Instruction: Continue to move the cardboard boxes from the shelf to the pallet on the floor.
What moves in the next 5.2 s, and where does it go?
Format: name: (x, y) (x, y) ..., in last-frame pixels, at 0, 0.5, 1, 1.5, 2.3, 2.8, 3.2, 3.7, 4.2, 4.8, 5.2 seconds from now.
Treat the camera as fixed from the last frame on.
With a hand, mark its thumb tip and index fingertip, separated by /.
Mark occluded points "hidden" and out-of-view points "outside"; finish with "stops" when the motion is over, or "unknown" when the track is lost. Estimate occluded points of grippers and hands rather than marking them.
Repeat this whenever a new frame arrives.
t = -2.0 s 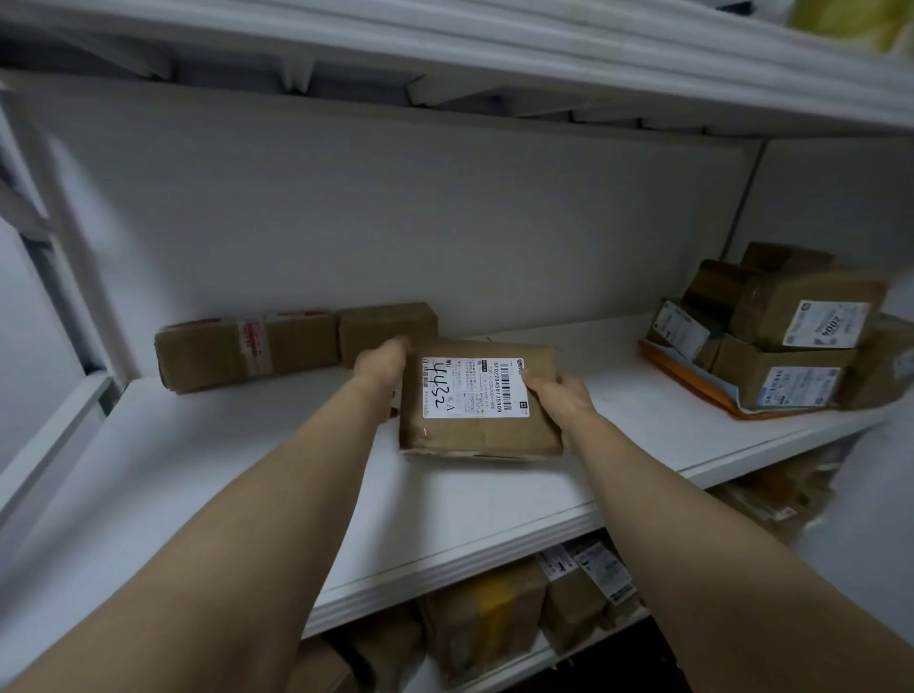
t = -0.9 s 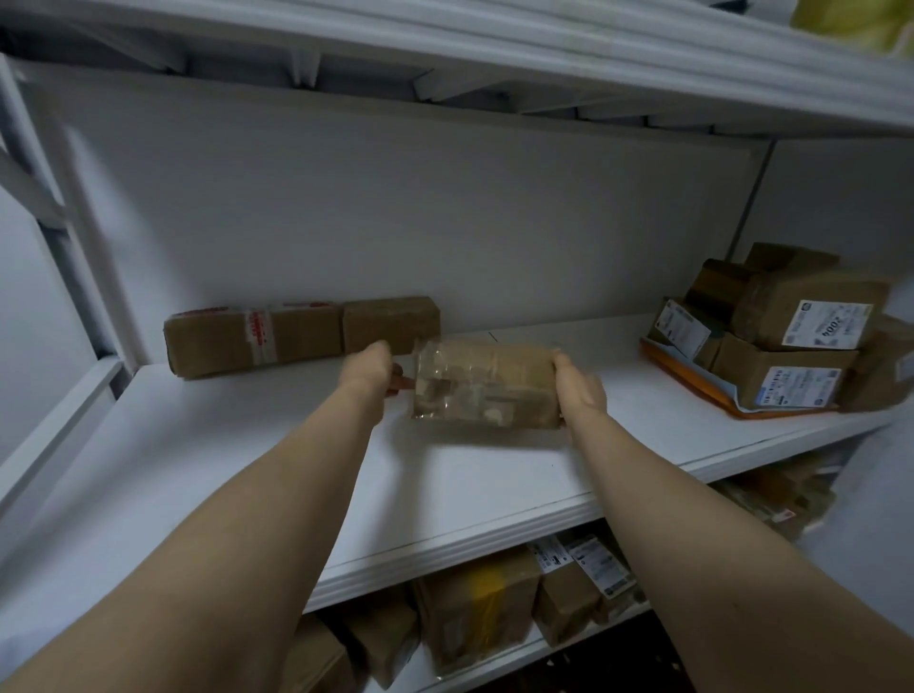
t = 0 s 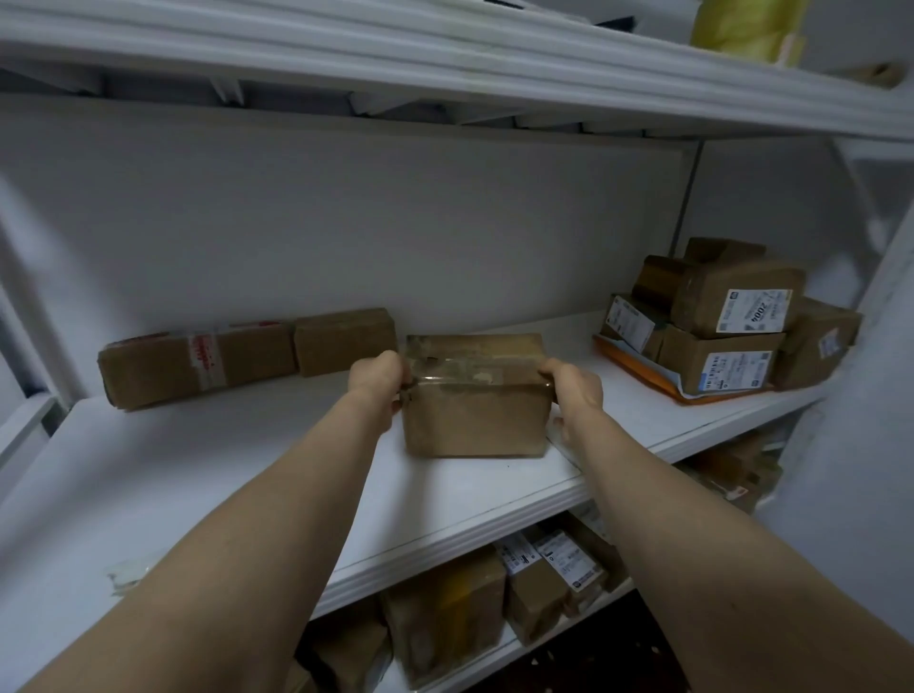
taped cardboard box marked 4432: (476, 396) (535, 417) (535, 410) (549, 359) (636, 331) outside outside outside outside (816, 254) (816, 254)
left hand: (399, 382)/(407, 375) (454, 392)/(439, 376) (459, 424)/(465, 418) (484, 377)/(489, 371) (559, 312)/(556, 327) (791, 308)/(790, 298) (889, 276)/(878, 262) (812, 247)/(810, 253) (775, 235)/(774, 244) (813, 278)/(814, 266) (756, 356)/(741, 346)
right hand: (538, 368)/(540, 373) (586, 422)/(578, 393) (566, 448)/(584, 382) (578, 407)/(604, 364) (648, 378)/(676, 349) outside outside (885, 272)/outside (822, 269)/(909, 268) (836, 299)/(855, 313) (760, 360)/(758, 370)

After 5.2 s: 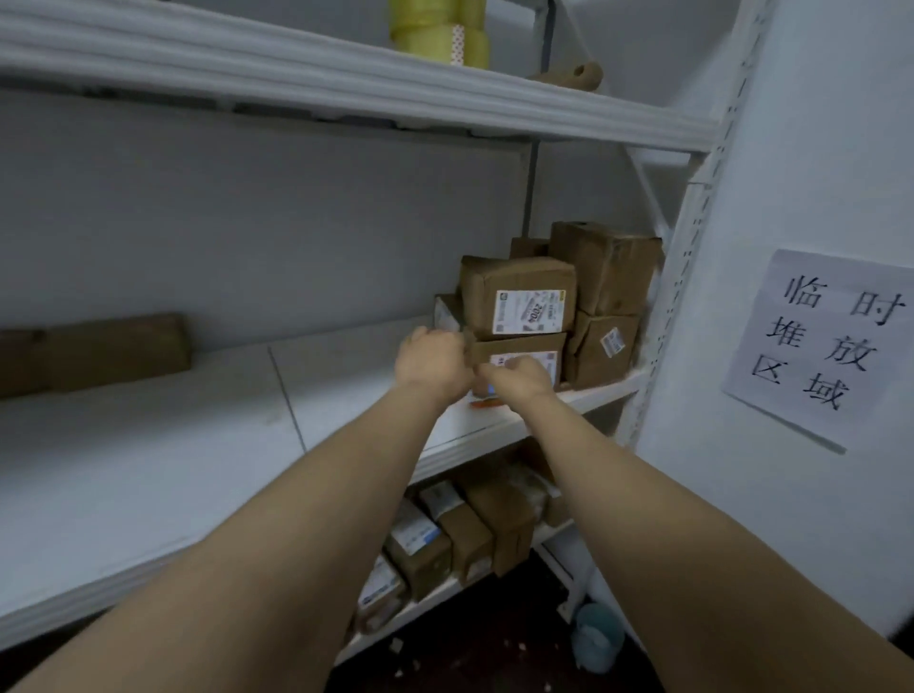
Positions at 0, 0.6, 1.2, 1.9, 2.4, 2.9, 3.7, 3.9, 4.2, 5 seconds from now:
small cardboard box with blue and white label: (114, 351) (114, 351) (114, 351) (108, 346) (113, 349) (136, 390) (157, 459) (147, 442) (154, 451) (160, 448)
left hand: (459, 360)/(460, 349) (122, 405)/(131, 387) outside (43, 365)/(40, 326) (57, 362)/(54, 342) (52, 395)/(50, 384) (67, 442)/(69, 465) (48, 451)/(62, 460) (52, 463)/(63, 458) (45, 414)/(69, 442)
right hand: (476, 362)/(487, 373) (161, 403)/(200, 413) (61, 378)/(78, 383) (145, 350)/(195, 330) (162, 351)/(186, 342) (194, 387)/(225, 382) (236, 424)/(238, 437) (241, 441)/(221, 435) (252, 461)/(236, 452) (267, 400)/(252, 436)

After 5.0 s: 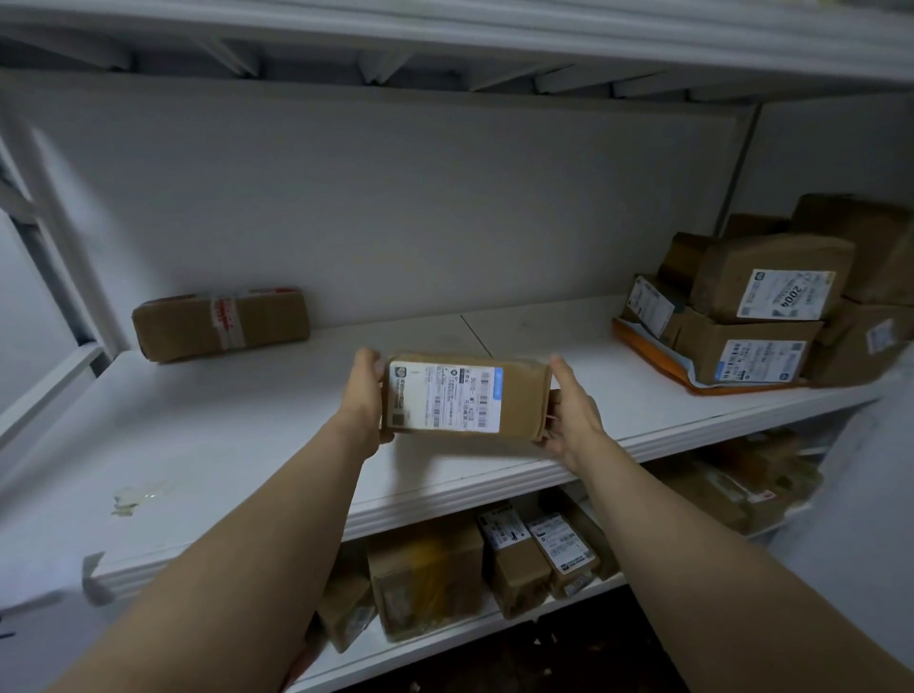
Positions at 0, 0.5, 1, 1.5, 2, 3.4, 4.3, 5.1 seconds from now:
small cardboard box with blue and white label: (466, 397) (497, 394) (579, 413) (692, 520) (642, 572) (606, 495) stops
left hand: (381, 358)/(404, 383) (430, 368)/(427, 369) (515, 369)/(526, 389) (629, 454)/(607, 476) (572, 557)/(548, 546) (619, 513)/(613, 523) (251, 343)/(250, 344) (153, 333)/(110, 329)
right hand: (547, 364)/(525, 396) (573, 415)/(573, 410) (646, 382)/(606, 402) (761, 492)/(731, 508) (683, 545)/(704, 583) (644, 496)/(643, 495) (286, 343)/(289, 345) (277, 320)/(315, 307)

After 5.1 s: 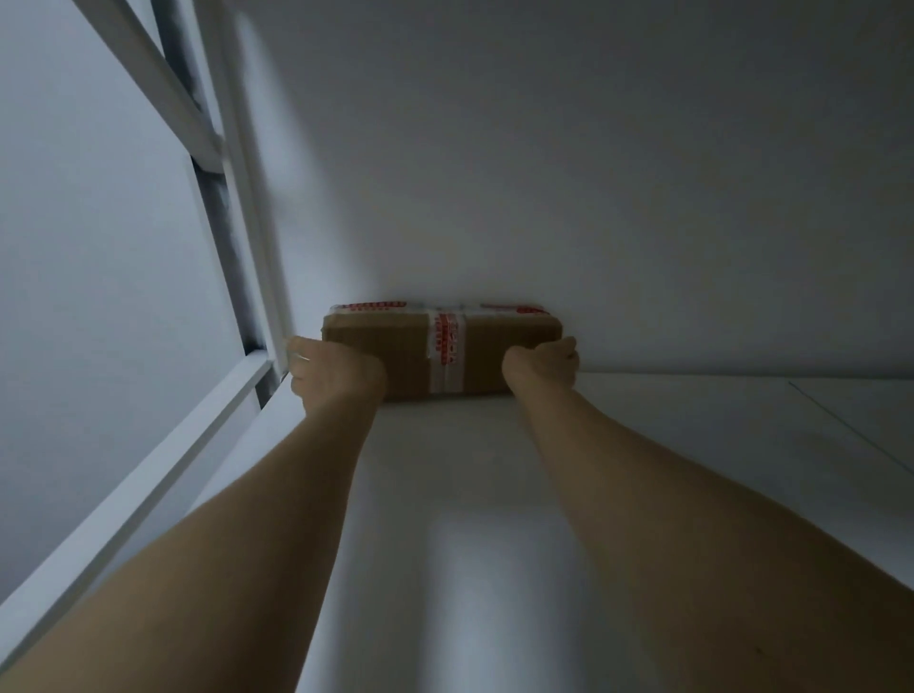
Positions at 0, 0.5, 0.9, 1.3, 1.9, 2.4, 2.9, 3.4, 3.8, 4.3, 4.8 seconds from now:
long cardboard box with red and white tape: (443, 351) (445, 360) (515, 415) (626, 512) (641, 545) (655, 551) (668, 613) (717, 568) (724, 579) (766, 467) (888, 515)
left hand: (347, 358)/(290, 342) (354, 377)/(336, 363) (419, 462)/(391, 442) outside/(590, 683) outside outside outside outside unknown
right hand: (521, 358)/(574, 342) (542, 369)/(562, 361) (699, 449)/(703, 444) outside outside outside outside outside outside outside unknown

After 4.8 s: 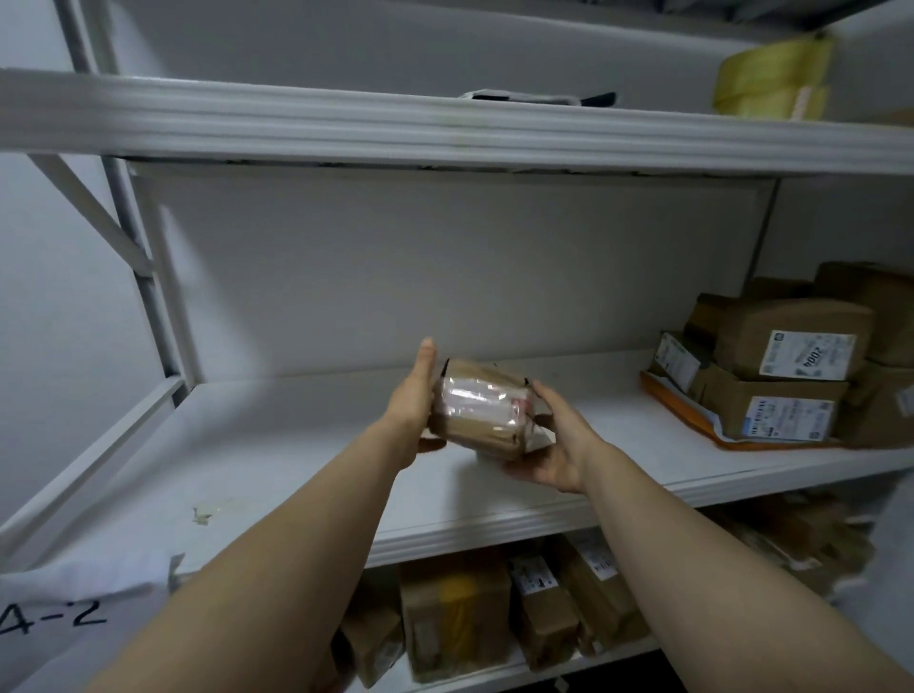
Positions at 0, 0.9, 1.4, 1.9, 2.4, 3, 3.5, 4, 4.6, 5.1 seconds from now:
long cardboard box with red and white tape: (486, 409) (519, 532) (565, 639) outside outside outside outside outside (366, 655) (353, 660)
narrow cardboard box labeled 3003: (371, 636) (371, 636) (371, 636) (371, 636) (371, 636) (371, 636) (371, 636) (371, 636) (294, 633) (275, 644)
cardboard box with red bottom edge: (267, 656) (267, 656) (267, 656) (267, 656) (267, 656) (267, 656) (212, 669) (209, 653) (212, 663) (212, 663)
left hand: (437, 343)/(453, 386) (532, 595)/(479, 512) outside/(485, 600) outside/(382, 686) outside outside outside/(264, 667) outside/(228, 668) outside/(306, 692) outside/(304, 674)
right hand: (523, 385)/(509, 416) (559, 576)/(536, 524) (626, 542)/(596, 600) outside outside outside outside outside (372, 676)/(381, 669) (375, 656)/(369, 690)

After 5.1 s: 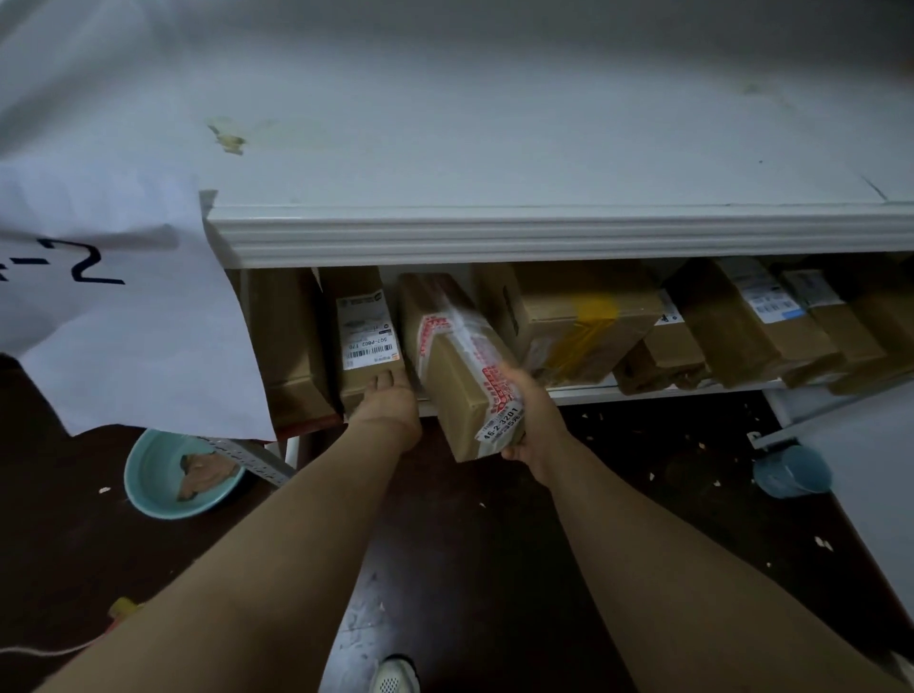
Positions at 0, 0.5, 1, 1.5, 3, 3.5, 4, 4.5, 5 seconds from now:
long cardboard box with red and white tape: (463, 364) (449, 351) (458, 366) (542, 491) (707, 397) (627, 359) (589, 352) (668, 353) (588, 360)
narrow cardboard box labeled 3003: (364, 337) (365, 325) (392, 337) (486, 534) (719, 577) (633, 506) (606, 489) (637, 398) (553, 369)
cardboard box with yellow tape: (573, 320) (573, 320) (573, 320) (573, 320) (531, 339) (419, 333) stops
left hand: (400, 420)/(393, 368) (397, 380)/(361, 343) (427, 395)/(368, 364) (494, 505)/(464, 512) (667, 467)/(622, 486) (621, 446)/(567, 446) (593, 426)/(535, 431) (621, 342)/(529, 351) (549, 410)/(522, 369)
right hand: (492, 365)/(481, 394) (460, 375)/(461, 376) (470, 401)/(471, 397) (571, 501)/(563, 522) (753, 384)/(708, 409) (641, 335)/(614, 365) (614, 330)/(597, 359) (692, 322)/(659, 360) (623, 356)/(604, 376)

